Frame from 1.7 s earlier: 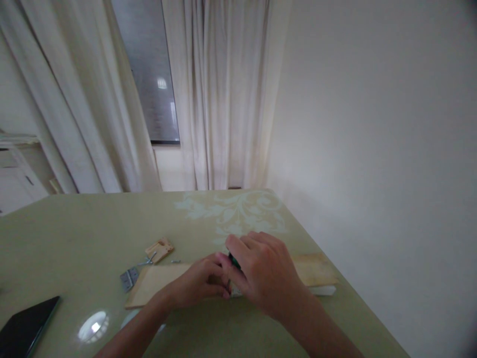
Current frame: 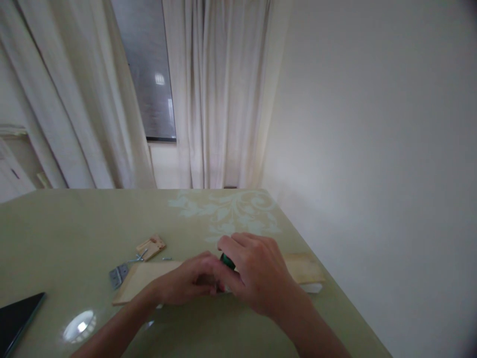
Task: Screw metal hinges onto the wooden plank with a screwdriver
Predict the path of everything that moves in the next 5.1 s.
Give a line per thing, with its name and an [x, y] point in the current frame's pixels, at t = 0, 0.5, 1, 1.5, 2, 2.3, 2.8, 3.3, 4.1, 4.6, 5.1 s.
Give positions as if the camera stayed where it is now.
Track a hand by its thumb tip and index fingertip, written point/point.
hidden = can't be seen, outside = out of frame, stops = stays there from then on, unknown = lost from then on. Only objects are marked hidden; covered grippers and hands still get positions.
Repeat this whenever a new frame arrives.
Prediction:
green-handled screwdriver: [227, 264] [226, 261] [225, 260] [221, 260] [225, 258] [221, 262] [244, 257] [233, 260] stops
right hand: [211, 258]/[223, 261] [214, 253]/[223, 253] [219, 242]/[225, 243] [218, 252]/[215, 245] [220, 259]/[220, 247] [214, 260]/[215, 251] [241, 235]/[247, 242] [227, 241]/[232, 245] stops

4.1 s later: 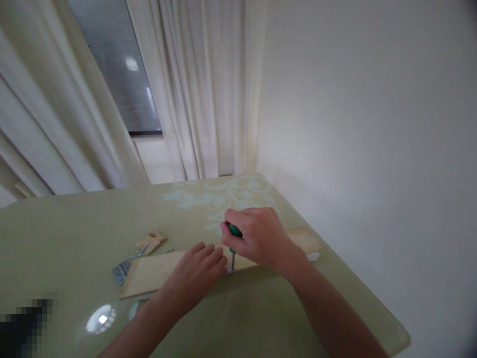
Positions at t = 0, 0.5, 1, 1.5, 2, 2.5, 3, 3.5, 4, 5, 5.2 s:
left hand: [220, 265]/[219, 270] [222, 265]/[220, 269] [221, 266]/[219, 272] [223, 266]/[218, 271] [223, 264]/[216, 272] [225, 261]/[214, 273] [152, 233]/[148, 240] [133, 254]/[137, 252] [234, 276]/[232, 255] [234, 274]/[237, 254] [234, 273]/[237, 253]
right hand: [226, 225]/[232, 229] [225, 226]/[232, 231] [225, 226]/[233, 231] [225, 226]/[233, 230] [225, 226]/[233, 230] [225, 226]/[233, 230] [223, 226]/[232, 231] [222, 226]/[232, 232] [223, 233]/[224, 231] [226, 218]/[228, 216] [227, 218]/[228, 216]

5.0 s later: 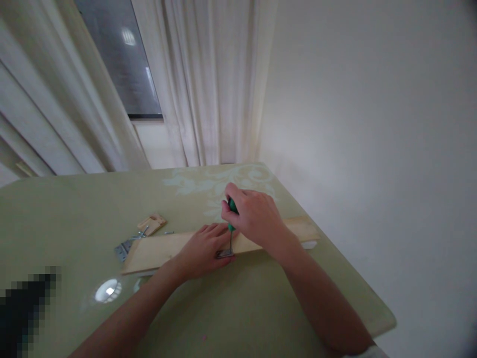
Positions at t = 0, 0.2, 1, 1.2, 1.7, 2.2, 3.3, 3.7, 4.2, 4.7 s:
green-handled screwdriver: [232, 223] [232, 223] [234, 235] [232, 239] [241, 232] [240, 240] [228, 236] [233, 238] [226, 247] [228, 230]
left hand: [232, 258]/[235, 240] [231, 257]/[235, 239] [233, 258]/[239, 235] [233, 257]/[240, 234] [233, 257]/[240, 232] [234, 256]/[240, 234] [237, 248]/[243, 237] [237, 249]/[241, 237] [236, 249]/[238, 243] [237, 249]/[243, 233]
right hand: [226, 204]/[227, 202] [227, 203]/[228, 202] [223, 231]/[239, 225] [232, 231]/[244, 224] [248, 239]/[252, 230] [239, 239]/[249, 228] [222, 237]/[231, 222] [223, 233]/[234, 221] [225, 253]/[222, 237] [232, 235]/[227, 227]

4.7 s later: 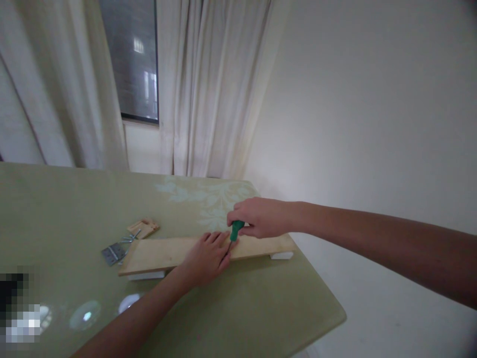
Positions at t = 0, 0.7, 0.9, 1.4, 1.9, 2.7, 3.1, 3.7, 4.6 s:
left hand: [231, 255]/[236, 242] [230, 255]/[236, 243] [231, 255]/[237, 242] [231, 255]/[237, 242] [231, 255]/[237, 242] [232, 255]/[237, 242] [231, 256]/[237, 241] [234, 260]/[232, 245] [233, 263]/[228, 253]
right hand: [239, 237]/[233, 231] [237, 224]/[241, 225] [247, 229]/[231, 224] [247, 242]/[233, 237] [236, 230]/[234, 232] [237, 232]/[236, 222] [235, 231]/[231, 225] [232, 203]/[230, 204] [222, 215]/[226, 215]

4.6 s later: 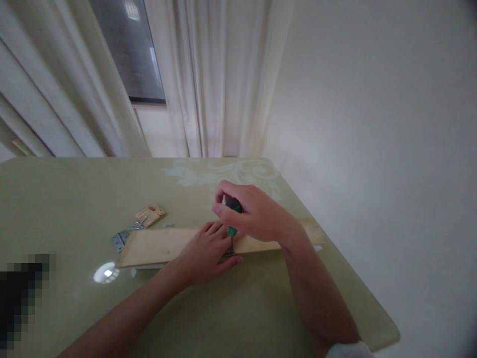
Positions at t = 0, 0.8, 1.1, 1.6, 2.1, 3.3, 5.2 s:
green-handled screwdriver: [233, 224] [241, 221] [242, 224] [239, 223] [245, 223] [240, 222] [250, 220]
left hand: [241, 258]/[237, 244] [238, 242]/[237, 247] [238, 247]/[238, 247] unknown
right hand: [213, 209]/[222, 208] [233, 223]/[232, 214] [231, 218]/[235, 212] [229, 224]/[230, 209] [226, 219]/[232, 207] [225, 223]/[228, 203] [250, 222]/[232, 203]

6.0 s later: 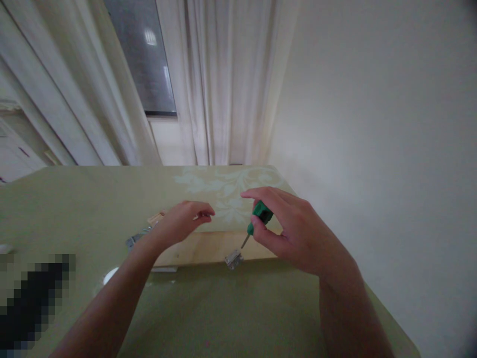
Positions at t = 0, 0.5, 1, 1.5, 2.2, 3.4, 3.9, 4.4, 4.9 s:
green-handled screwdriver: [253, 225] [242, 233] [288, 295] [284, 300] [277, 295] [111, 238] [116, 237] [115, 239] [121, 242]
small metal hinge: [234, 260] [234, 260] [234, 260] [234, 258] [136, 243] stops
left hand: [209, 217]/[212, 219] [140, 233]/[140, 231] [199, 218]/[196, 221] [224, 263]/[228, 268] [120, 246]/[123, 248] [122, 248]/[132, 248] [113, 244]/[108, 240] [114, 246]/[109, 242] [119, 245]/[110, 243]
right hand: [255, 218]/[241, 199] [247, 216]/[238, 200] [290, 306]/[300, 303] [290, 316]/[287, 304] [281, 316]/[283, 305] [200, 346]/[187, 309] [213, 318]/[200, 294] [294, 259]/[295, 245] [315, 235]/[314, 220]

